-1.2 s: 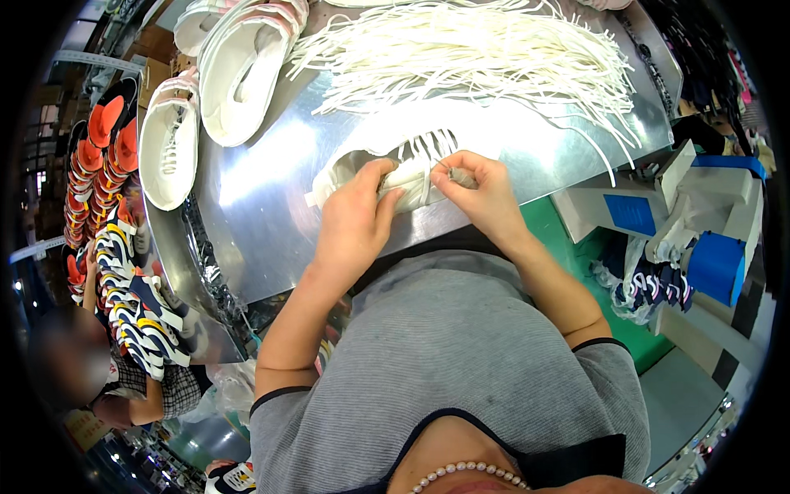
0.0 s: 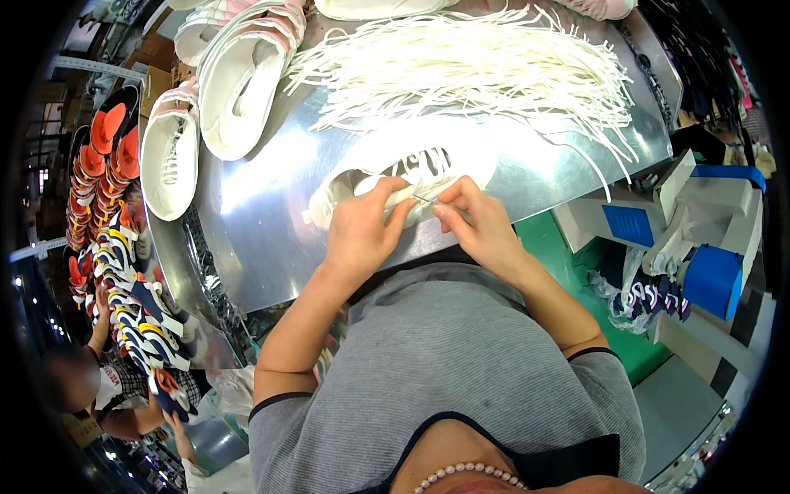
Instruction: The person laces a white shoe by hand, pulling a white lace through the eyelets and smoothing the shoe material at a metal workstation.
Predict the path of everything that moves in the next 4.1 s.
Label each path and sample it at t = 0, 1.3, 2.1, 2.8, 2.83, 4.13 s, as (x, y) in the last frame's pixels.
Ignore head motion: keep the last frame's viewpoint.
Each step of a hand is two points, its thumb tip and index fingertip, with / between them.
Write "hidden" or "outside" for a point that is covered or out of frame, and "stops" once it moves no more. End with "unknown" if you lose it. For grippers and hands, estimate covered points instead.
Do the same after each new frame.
white shoe upper: (401, 173) (337, 230) (176, 124) (163, 137) stops
white shoe upper: (243, 86) (243, 86) (243, 86) (267, 184) (262, 185) (301, 197)
white shoelace: (421, 167) (367, 214) (179, 128) (164, 137) stops
thin metal lacing needle: (423, 199) hidden (452, 114) hidden hidden (367, 151)
left hand: (409, 205)/(397, 188) (315, 260)/(330, 228) (211, 123)/(209, 121) (348, 222)/(332, 196) (337, 223)/(324, 200) (317, 183)/(352, 172)
right hand: (438, 207)/(447, 205) (391, 154)/(387, 153) (450, 130)/(453, 120) (359, 117)/(365, 104) (357, 123)/(364, 109) (356, 177)/(354, 176)

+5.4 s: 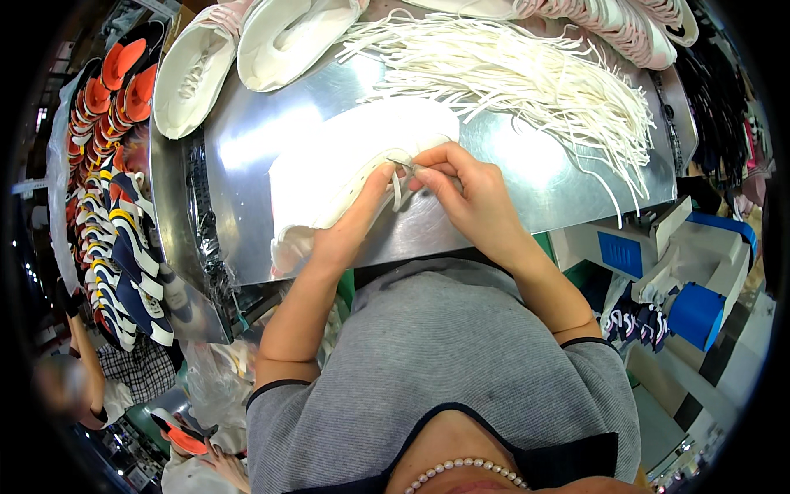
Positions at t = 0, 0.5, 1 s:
white shoe upper: (358, 173) (358, 181) (356, 152)
white shoelace: (397, 189) (394, 193) (404, 171)
left hand: (386, 169)/(395, 164) (375, 179)/(383, 170) (373, 185)/(367, 165)
right hand: (420, 174)/(423, 168) (445, 149)/(448, 126) (410, 128)/(429, 100)

